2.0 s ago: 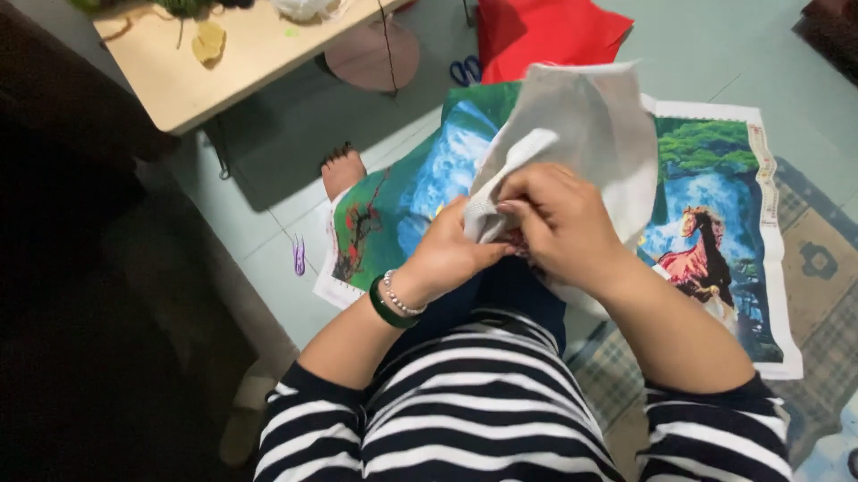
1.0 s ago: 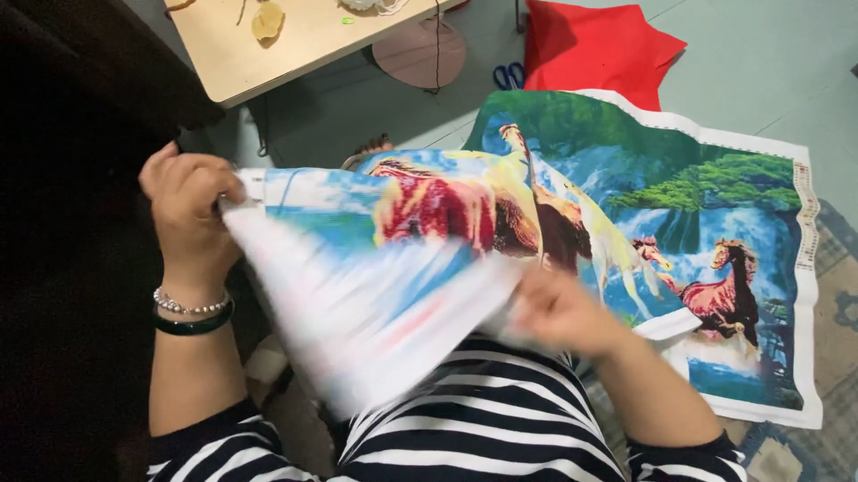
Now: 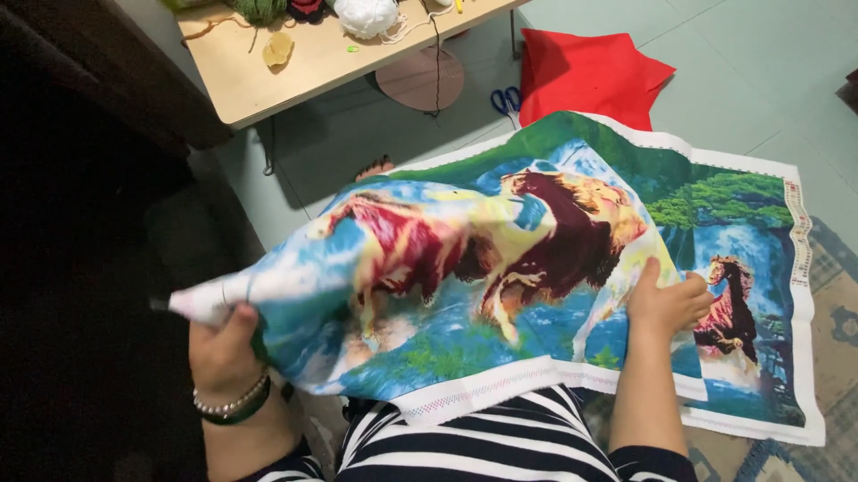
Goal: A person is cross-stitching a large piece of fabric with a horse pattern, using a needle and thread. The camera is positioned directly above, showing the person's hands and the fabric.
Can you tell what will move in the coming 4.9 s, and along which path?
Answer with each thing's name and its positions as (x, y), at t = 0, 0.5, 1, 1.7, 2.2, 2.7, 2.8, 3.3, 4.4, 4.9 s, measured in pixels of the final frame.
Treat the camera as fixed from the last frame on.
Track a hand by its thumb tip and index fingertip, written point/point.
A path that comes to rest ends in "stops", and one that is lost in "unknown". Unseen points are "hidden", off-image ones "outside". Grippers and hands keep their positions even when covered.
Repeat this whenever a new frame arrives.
horse-pattern cross-stitch fabric: (523, 268) (543, 310) (606, 321) (550, 285) (511, 299) (485, 284) (503, 275) (579, 307) (597, 283) (597, 283)
tangled bundle of dark red thread: hidden (568, 160) (568, 160) (572, 135) (574, 119) (620, 115) (614, 151) (514, 252) (503, 264) (500, 260)
left hand: (249, 309)/(253, 280) (290, 357)/(286, 340) (388, 342)/(382, 334) (314, 241)/(330, 209) (217, 313)/(208, 299) (182, 327)/(175, 319) (228, 316)/(224, 317) (505, 271)/(445, 227) (488, 277)/(486, 251) (487, 257)/(495, 246)

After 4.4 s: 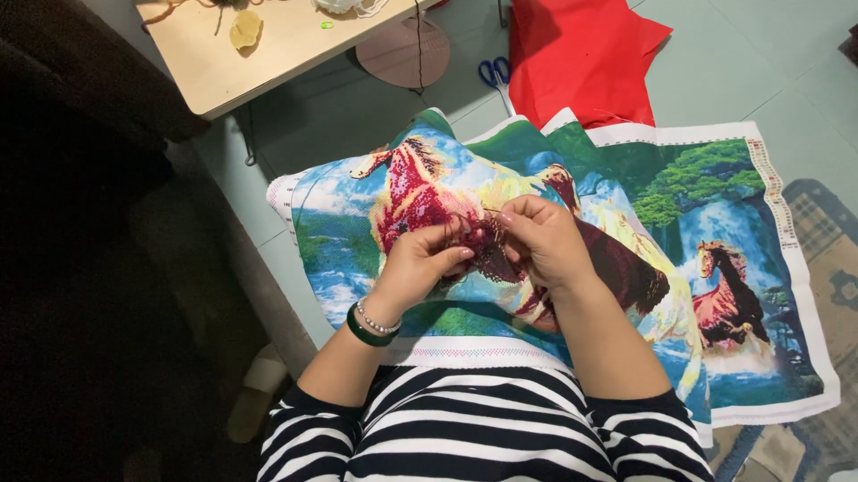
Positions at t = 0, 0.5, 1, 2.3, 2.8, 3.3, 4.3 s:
tangled bundle of dark red thread: (483, 238) (479, 234) (467, 233) (467, 236) (467, 233) (460, 235) (410, 260)
left hand: (469, 252)/(466, 225) (467, 231)/(474, 219) (444, 221)/(453, 213) (443, 227)/(441, 222) (127, 323)/(73, 318) (337, 261)/(324, 232) (383, 257)/(382, 254)
right hand: (498, 214)/(501, 216) (491, 229)/(493, 206) (488, 232)/(484, 225) (488, 227)/(487, 224) (493, 218)/(488, 224) (506, 205)/(503, 210) (741, 176)/(719, 166)

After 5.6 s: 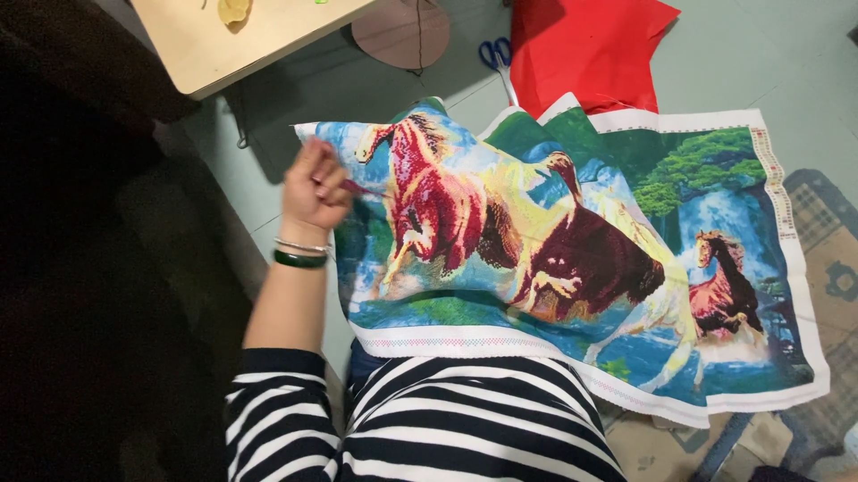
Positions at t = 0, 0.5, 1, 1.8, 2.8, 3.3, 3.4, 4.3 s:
tangled bundle of dark red thread: (354, 189) (132, 162) (283, 221) (336, 290) stops
strand of dark red thread: (516, 268) (496, 269) (495, 274) (492, 295) (516, 291) stops
left hand: (314, 137)/(324, 150) (40, 130)/(56, 141) (270, 199)/(278, 207) (397, 255)/(403, 251) (520, 223)/(489, 165) (523, 232)/(491, 172) (523, 232)/(491, 171) (522, 230)/(493, 180)

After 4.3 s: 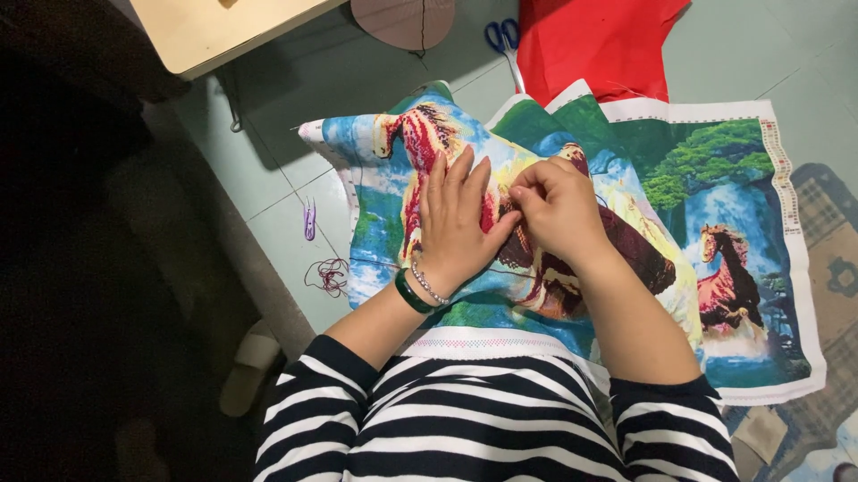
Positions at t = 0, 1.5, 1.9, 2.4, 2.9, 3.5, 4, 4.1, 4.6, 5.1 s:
horse-pattern cross-stitch fabric: (597, 230) (592, 233) (599, 233) (605, 233) (607, 233) (634, 271) stops
strand of dark red thread: (503, 270) (503, 270) (503, 270) (503, 270) (503, 270) (503, 270) (495, 285) (430, 284) (467, 305) (700, 259)
left hand: (516, 218)/(487, 165) (492, 222)/(492, 210) (493, 218)/(494, 213) (490, 214)/(494, 211) (489, 218)/(492, 212) (478, 201)/(466, 164) (445, 294)/(450, 273) (508, 336)/(518, 296) (111, 271)/(144, 265) (430, 259)/(451, 232)
right hand: (516, 189)/(517, 190) (505, 212)/(506, 213) (506, 216)/(509, 217) (505, 215)/(508, 217) (504, 218)/(507, 220) (542, 197)/(547, 188) (516, 302)/(525, 298) (524, 321)/(521, 321) (723, 326)/(708, 324) (833, 125)/(818, 123)

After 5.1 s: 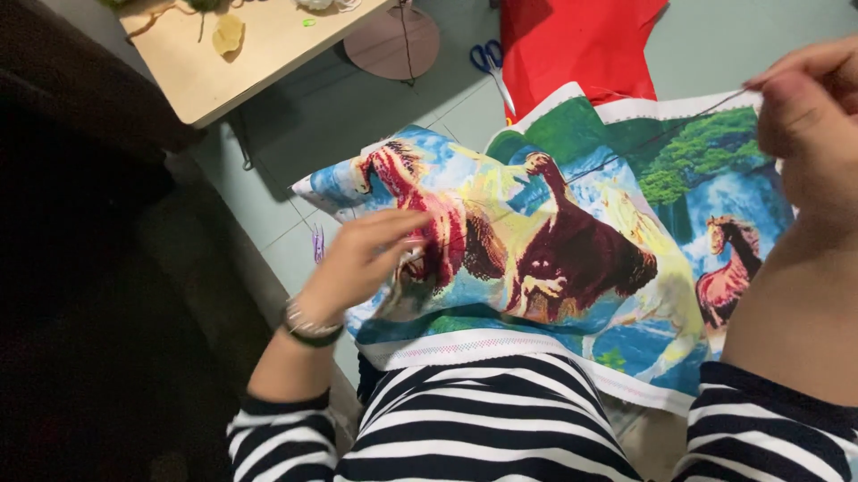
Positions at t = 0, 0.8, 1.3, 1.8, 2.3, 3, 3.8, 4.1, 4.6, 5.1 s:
strand of dark red thread: (576, 177) (656, 99) (495, 156) (492, 171) (495, 172) (487, 180) (491, 177) stops
left hand: (414, 245)/(431, 218) (493, 177)/(502, 150) (479, 178)/(503, 184) (499, 243)/(517, 178) (506, 250)/(525, 185) (507, 221)/(510, 216) (505, 221)/(507, 221) (503, 222)/(505, 221) (503, 229)/(507, 227) (500, 226)/(503, 221)
right hand: (772, 78)/(763, 79) outside/(815, 4) unknown

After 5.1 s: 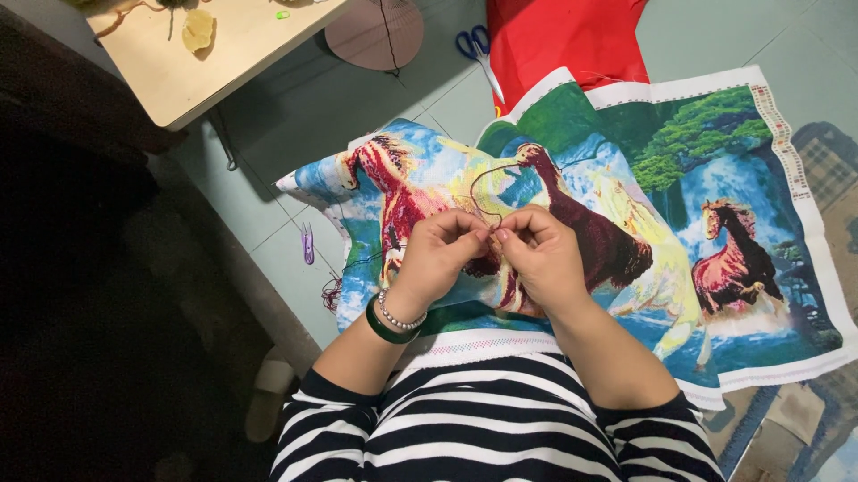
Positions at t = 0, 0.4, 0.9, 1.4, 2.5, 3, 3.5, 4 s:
small sewing needle: (492, 232) (489, 227) (491, 224) (496, 224) (487, 214) (484, 210) (492, 213) (500, 212)
left hand: (485, 233)/(488, 228) (479, 222)/(482, 223) (480, 220)/(482, 221) (484, 220)/(488, 219) (479, 214)/(475, 212) (476, 215)/(475, 209) (487, 210)/(492, 207) (488, 220)/(490, 215)
right hand: (495, 232)/(499, 228) (497, 228)/(500, 225) (505, 232)/(505, 224) (509, 227)/(506, 221) (495, 227)/(493, 222) (492, 207)/(494, 210) (500, 198)/(505, 203) (509, 194)/(514, 199)

